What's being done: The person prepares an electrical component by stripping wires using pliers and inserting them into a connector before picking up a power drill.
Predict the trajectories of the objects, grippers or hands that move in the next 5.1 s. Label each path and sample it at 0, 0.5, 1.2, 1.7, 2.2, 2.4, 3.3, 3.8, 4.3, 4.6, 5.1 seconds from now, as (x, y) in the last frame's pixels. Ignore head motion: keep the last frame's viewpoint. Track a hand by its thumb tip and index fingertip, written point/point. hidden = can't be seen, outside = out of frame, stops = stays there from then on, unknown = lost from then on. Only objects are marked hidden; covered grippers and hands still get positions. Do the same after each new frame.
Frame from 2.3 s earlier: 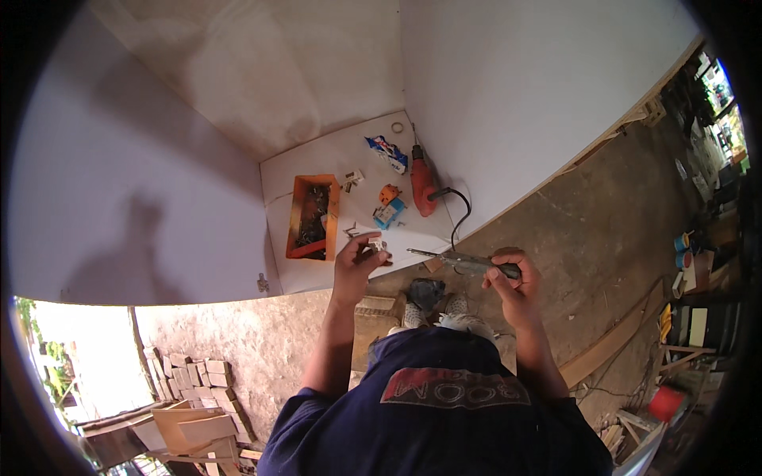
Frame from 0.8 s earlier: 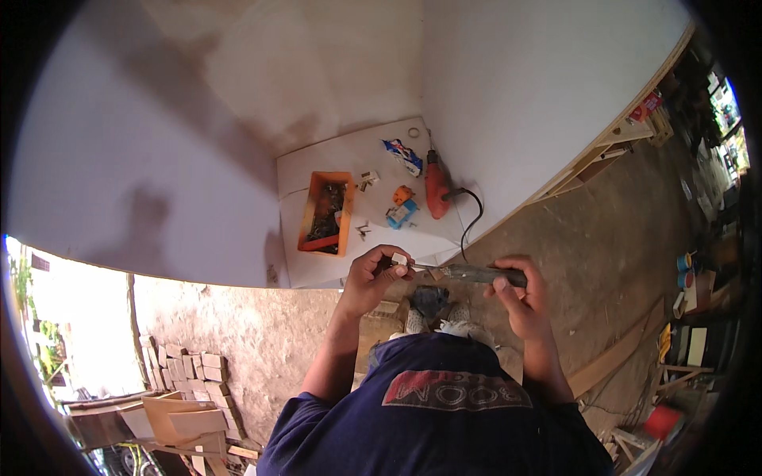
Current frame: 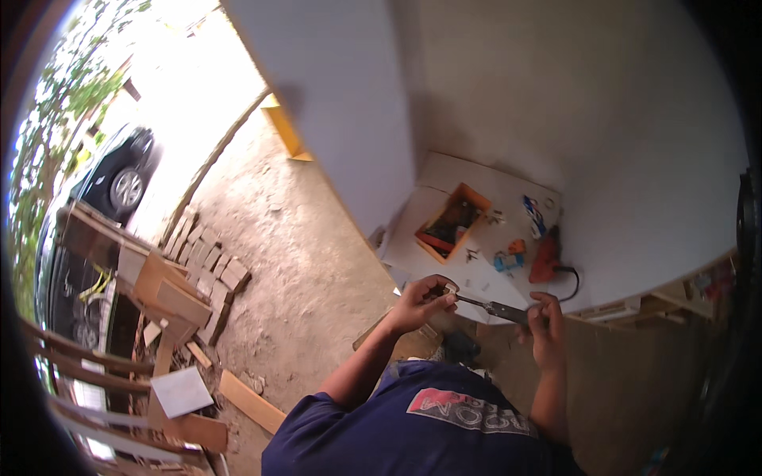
gray screwdriver-like hand tool: (498, 309) (474, 306) (474, 307) (482, 313) (490, 314) (490, 314) (507, 316) (524, 326) (549, 359) (548, 370) (538, 361)
small white plastic connector: (451, 289) (411, 303) (413, 297) (422, 301) (433, 299) (438, 299) (458, 297) (479, 298) hidden hidden hidden
left hand: (451, 297)/(454, 289) (415, 309)/(418, 303) (417, 304)/(417, 295) (424, 307)/(424, 300) (437, 303)/(436, 299) (442, 303)/(440, 299) (460, 301)/(457, 292) (481, 302)/(485, 298) (499, 243)/(493, 236) (500, 240)/(494, 234) (496, 232)/(492, 227)
right hand: (530, 316)/(535, 297) (495, 309)/(498, 295) (497, 317)/(505, 300) (500, 325)/(509, 305) (514, 320)/(517, 306) (522, 317)/(524, 305) (532, 325)/(539, 309) (547, 336)/(554, 324) (563, 368)/(567, 366) (558, 377)/(563, 376) (550, 368)/(555, 366)

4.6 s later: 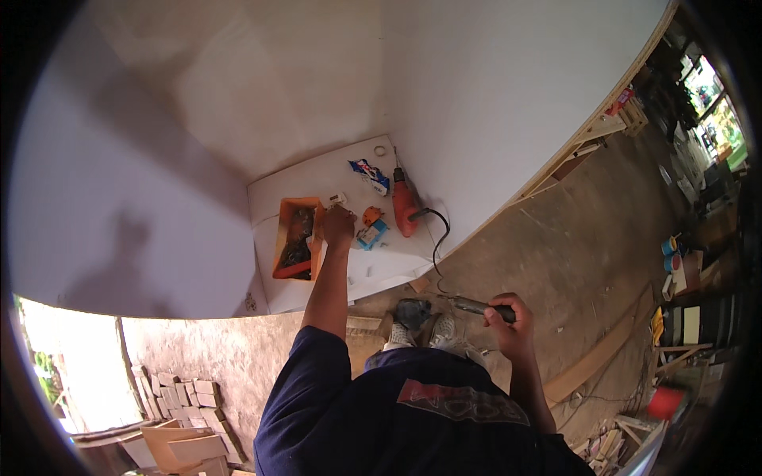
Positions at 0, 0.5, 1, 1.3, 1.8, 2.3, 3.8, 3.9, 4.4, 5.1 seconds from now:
gray screwdriver-like hand tool: (474, 306) (457, 306) (447, 303) (417, 284) (341, 209) (323, 232) stops
small metal fitting: hidden hidden (317, 219) (331, 272) (345, 324) (368, 364) hidden hidden hidden (343, 384)
left hand: (349, 217)/(340, 216) (340, 213)/(334, 212) (329, 222)/(323, 218) (326, 272)/(325, 268) (345, 327)/(343, 320) (369, 365)/(363, 358) (349, 362)/(347, 354) (361, 365)/(358, 357) (391, 379)/(387, 371) (344, 386)/(339, 381)
right hand: (486, 310)/(491, 305) (471, 309)/(475, 304) (465, 304)/(466, 300) (439, 289)/(434, 287) (343, 227)/(343, 214) (342, 237)/(340, 220) (354, 376)/(348, 370) (364, 373)/(359, 367) (397, 394)/(392, 378) (350, 388)/(344, 381)

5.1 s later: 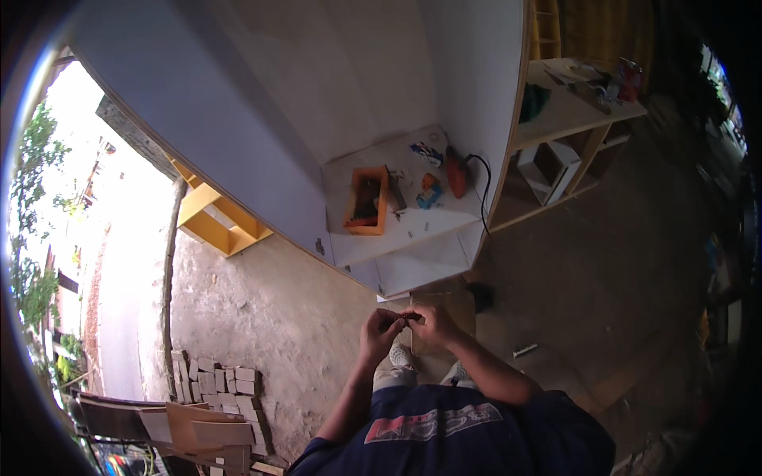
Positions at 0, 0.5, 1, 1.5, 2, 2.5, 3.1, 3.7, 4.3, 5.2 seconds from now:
small metal fitting: (401, 317) (317, 246) (319, 227) (284, 225) (274, 226) (277, 228) (390, 327) (407, 335) (412, 341) (361, 269)
left hand: (402, 319)/(397, 316) (319, 254)/(314, 247) (316, 232)/(311, 225) (285, 225)/(278, 217) (277, 228)/(271, 221) (283, 230)/(276, 224) (389, 325)/(387, 325) (416, 333)/(414, 336) (419, 338)/(417, 339) (359, 275)/(360, 271)
right hand: (407, 320)/(403, 312) (444, 387)/(451, 388) (420, 388)/(426, 391) (456, 317)/(461, 316) (446, 300)/(449, 300) (450, 314)/(451, 312) (457, 336)/(460, 337) (459, 316)/(475, 312) (460, 320)/(474, 312) (453, 277)/(459, 272)

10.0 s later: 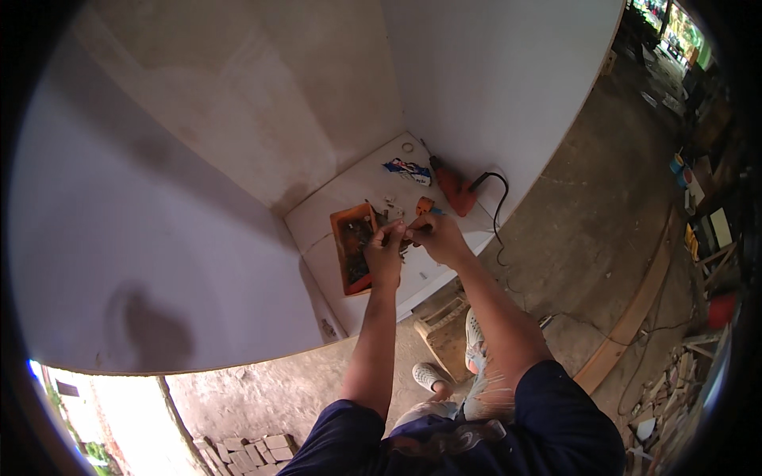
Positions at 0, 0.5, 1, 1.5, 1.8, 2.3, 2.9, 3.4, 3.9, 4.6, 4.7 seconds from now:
orange plastic parts bin: (354, 248) (354, 248) (354, 248) (359, 245) (333, 262) (322, 258) stops
left hand: (401, 225)/(399, 223) (403, 226)/(403, 225) (402, 222)/(394, 217) (380, 220)/(375, 190) (341, 239)/(332, 214) (375, 230)/(378, 224) (380, 217)/(387, 216) (375, 219)/(371, 218) (382, 210)/(382, 200) (386, 213)/(394, 211) (388, 213)/(395, 211)
right hand: (411, 235)/(415, 233) (420, 227)/(423, 223) (407, 224)/(411, 217) (412, 206)/(411, 207) (403, 209)/(401, 207) (398, 227)/(391, 217) (391, 219)/(392, 210) (401, 219)/(410, 214) (404, 230)/(405, 218) (398, 215)/(396, 207) (398, 215)/(397, 208)

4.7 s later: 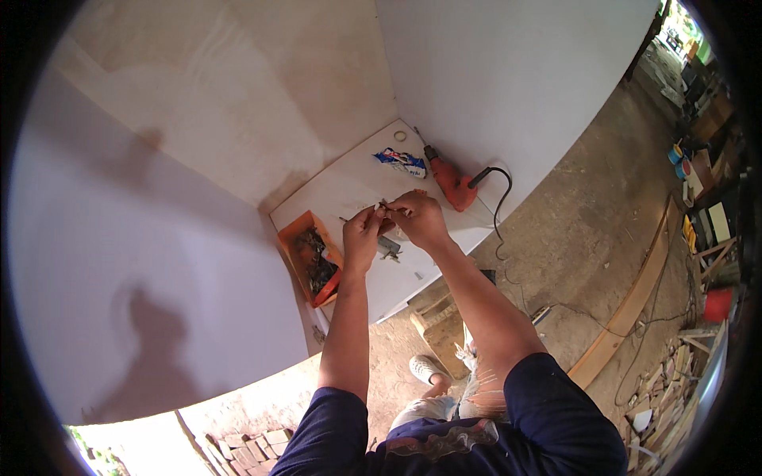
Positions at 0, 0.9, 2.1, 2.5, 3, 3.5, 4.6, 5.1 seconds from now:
small blue cardboard box: hidden (421, 230) (430, 205) stops
left hand: (381, 210)/(389, 207) (391, 206)/(381, 192) (392, 271)/(386, 262) (392, 276)/(385, 267) (398, 280)/(388, 270) (383, 279)/(377, 272) (393, 268)/(386, 259) (374, 287)/(382, 282)
right hand: (392, 212)/(391, 204) (413, 215)/(424, 206) (460, 189)/(457, 177) (456, 197)/(460, 194) (482, 203)/(479, 191) (478, 207)/(475, 186) (417, 232)/(420, 225) (405, 269)/(404, 265)

